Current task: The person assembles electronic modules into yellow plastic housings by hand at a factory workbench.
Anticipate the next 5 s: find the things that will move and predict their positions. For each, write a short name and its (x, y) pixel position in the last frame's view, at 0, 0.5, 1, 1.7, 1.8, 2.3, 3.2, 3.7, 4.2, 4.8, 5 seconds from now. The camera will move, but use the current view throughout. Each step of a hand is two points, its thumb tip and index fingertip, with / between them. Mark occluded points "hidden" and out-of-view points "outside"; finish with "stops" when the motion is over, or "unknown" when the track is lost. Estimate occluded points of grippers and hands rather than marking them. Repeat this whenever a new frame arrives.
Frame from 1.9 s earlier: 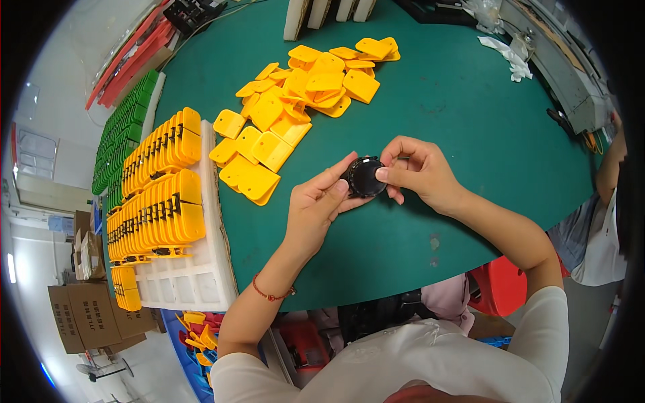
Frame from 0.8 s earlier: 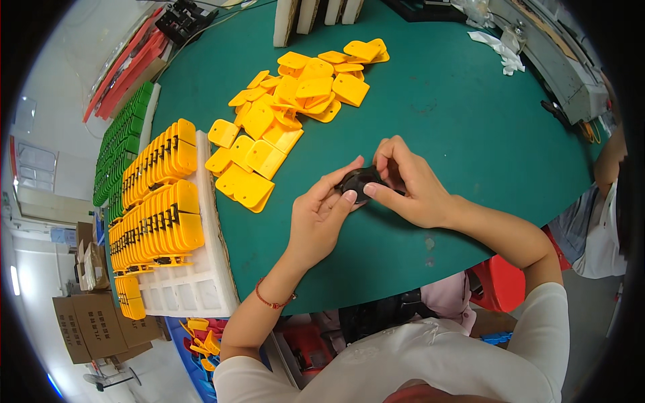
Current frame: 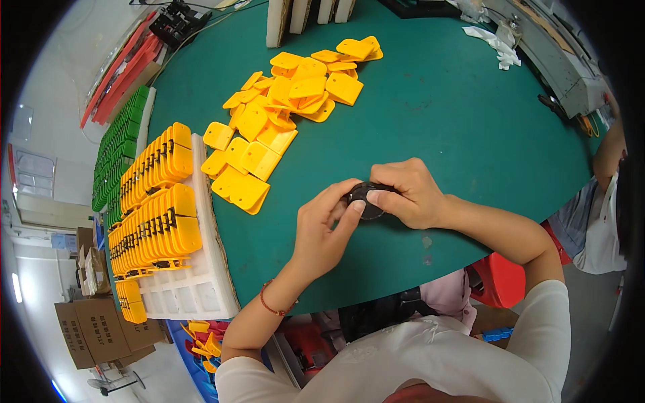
black watch module with white sticker: (369, 200) (353, 191) (355, 194) (356, 198) (355, 198) (353, 189) (355, 189) (355, 190) (355, 201) stops
yellow plastic clip housing: (260, 161) (260, 161) (260, 161) (260, 161) (260, 161) (260, 161) (260, 161) (260, 161) (291, 168) (389, 150) (361, 153)
left hand: (360, 205)/(359, 186) (354, 200)/(344, 178) (350, 198)/(345, 185) (348, 202)/(346, 189) (348, 202)/(345, 189) (347, 194)/(343, 181) (350, 194)/(342, 183) (284, 162)/(254, 133) (294, 171)/(277, 149) (361, 200)/(333, 147) (363, 210)/(345, 159)
right hand: (371, 201)/(386, 196) (368, 194)/(367, 175) (366, 189)/(370, 184) (364, 194)/(372, 188) (364, 194)/(372, 188) (364, 184)/(366, 179) (363, 187)/(364, 179) (361, 192)/(367, 183) (360, 206)/(368, 190) (375, 166)/(372, 129) (371, 167)/(370, 131)

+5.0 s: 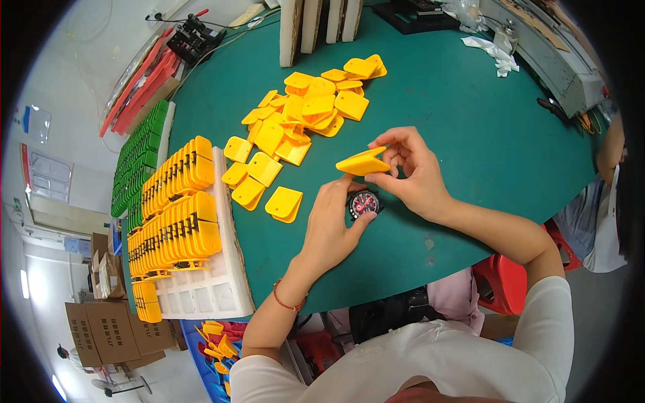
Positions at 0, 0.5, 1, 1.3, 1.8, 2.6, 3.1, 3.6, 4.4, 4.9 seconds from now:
black watch module with white sticker: (364, 205) (345, 198) (340, 189) (339, 191) (356, 164) (353, 175) (353, 196) (348, 197) (151, 307) (157, 301)
yellow plastic clip housing: (364, 163) (369, 152) (364, 176) (360, 179) (374, 155) (370, 163) (367, 183) (362, 184) (153, 295) (155, 291)
yellow plastic clip housing: (284, 205) (284, 205) (284, 205) (284, 205) (302, 189) (336, 186) (337, 212) (334, 214) (159, 315) (159, 311)
left hand: (370, 217)/(352, 170) (347, 204)/(338, 187) (341, 190)/(332, 180) (339, 187)/(328, 174) (311, 194)/(298, 181) (329, 186)/(329, 174) (355, 202)/(349, 185) (351, 202)/(340, 186) (157, 303)/(149, 307) (134, 313)/(132, 309)
right hand: (375, 176)/(374, 144) (378, 162)/(377, 132) (377, 169)/(379, 162) (372, 170)/(374, 162) (388, 139)/(382, 143) (382, 149)/(379, 143) (377, 172)/(376, 163) (369, 179)/(369, 167) (378, 168)/(361, 161) (375, 174)/(353, 160)

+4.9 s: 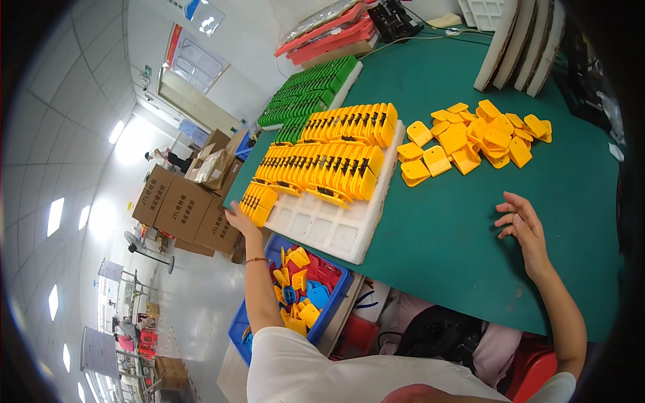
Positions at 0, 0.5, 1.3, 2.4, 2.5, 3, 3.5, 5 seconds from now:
pile of yellow plastic clip housings: (479, 136) (479, 136) (485, 137) (515, 185) (514, 182) (501, 181) (499, 175) (515, 179)
left hand: (237, 203)/(236, 200) (229, 199)/(223, 198) (470, 106)/(474, 102) (552, 148)/(553, 143) (518, 122)/(518, 109) (445, 118)/(445, 121) (444, 155)/(426, 133) (525, 182)/(533, 159)
right hand: (518, 215)/(507, 196) (509, 219)/(501, 193) (559, 170)/(569, 153) (571, 168)/(573, 164) (565, 168)/(569, 160) (553, 171)/(555, 162) (551, 170)/(553, 161) (548, 197)/(557, 163)

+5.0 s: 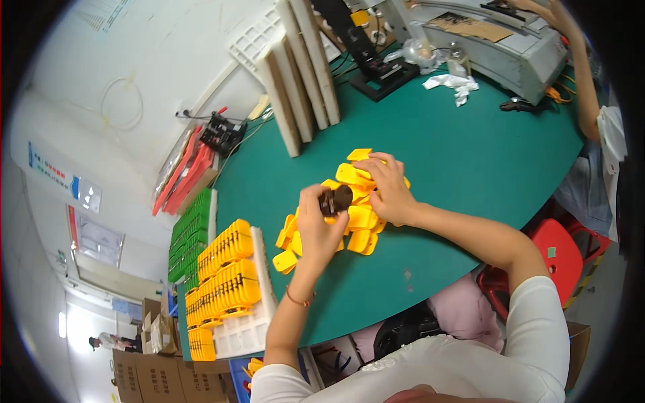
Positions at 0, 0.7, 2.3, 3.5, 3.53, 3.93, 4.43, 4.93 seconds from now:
black watch module: (335, 200) (332, 243) (343, 240) (354, 256) (354, 256) (354, 253) (341, 249) (347, 249)
pile of yellow plastic clip housings: (346, 205) (328, 214) stops
left hand: (341, 206)/(329, 189) (354, 257)/(327, 226) unknown
right hand: (376, 192)/(359, 166) (351, 238)/(354, 233) (356, 234)/(360, 227) (357, 258)/(361, 249) (357, 259)/(361, 249) (355, 254)/(364, 247) (350, 256)/(351, 234) (355, 249)/(359, 240)

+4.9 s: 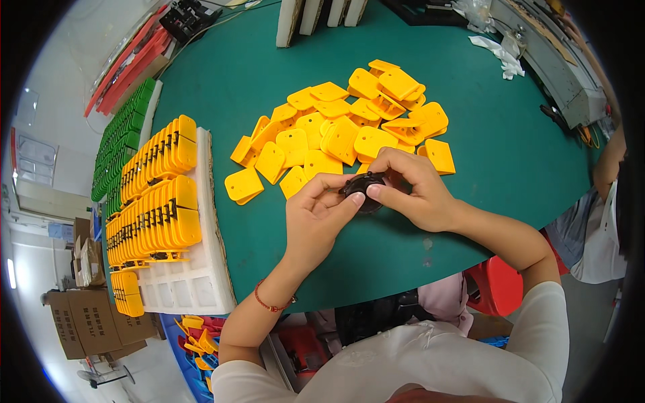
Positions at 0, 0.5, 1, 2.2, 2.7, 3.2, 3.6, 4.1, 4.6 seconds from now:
black watch module: (365, 191) (366, 200) (367, 201) (333, 173) (333, 175) (329, 167) (339, 165) (335, 168) (334, 176)
yellow plastic clip housing: hidden hidden hidden (375, 191) (376, 184) (378, 139) (385, 155) (366, 167) (331, 202)
left hand: (357, 200)/(354, 179) (357, 208)/(353, 192) (358, 209)/(356, 193) (325, 178)/(320, 162) (325, 180)/(320, 163) (323, 175)/(311, 158) (332, 178)/(321, 166) (329, 180)/(319, 162) (332, 184)/(328, 155)

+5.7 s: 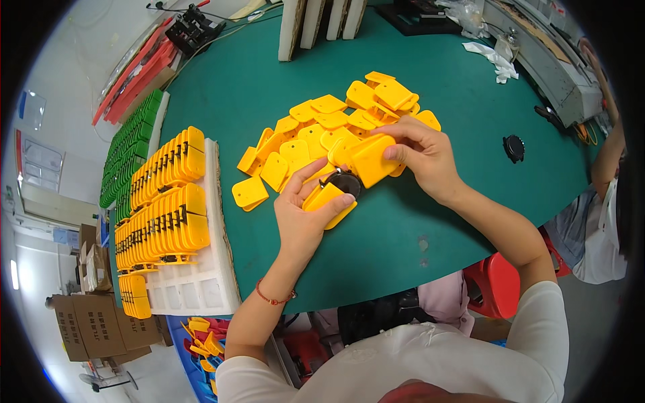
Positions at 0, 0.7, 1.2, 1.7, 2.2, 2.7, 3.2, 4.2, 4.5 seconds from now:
black watch module: (343, 186) (351, 195) (352, 195) (344, 192) (133, 287) (144, 298) (146, 303) (154, 319) (154, 319)
yellow plastic clip housing: (329, 205) (336, 208) (337, 209) (328, 207) (138, 300) (147, 309) (149, 314) (157, 332) (157, 332)
yellow plastic clip housing: (374, 160) (369, 182) (369, 183) (358, 180) (144, 253) (147, 279) (148, 284) (151, 308) (151, 308)
black watch module: (514, 148) (514, 148) (514, 148) (514, 148) (514, 148) (514, 148) (514, 148) (485, 128) (397, 125)
left hand: (352, 201)/(326, 163) (359, 205)/(339, 168) (358, 207)/(341, 169) (355, 201)/(336, 167) (144, 278)/(129, 275) (146, 297)/(133, 294) (159, 234)/(132, 207) (469, 142)/(490, 115) (385, 143)/(400, 97)
right hand: (384, 153)/(378, 134) (375, 174)/(367, 156) (375, 173)/(369, 157) (375, 173)/(364, 149) (385, 174)/(366, 133) (375, 185)/(359, 146) (356, 212)/(342, 178) (346, 221)/(329, 207) (361, 204)/(348, 191)

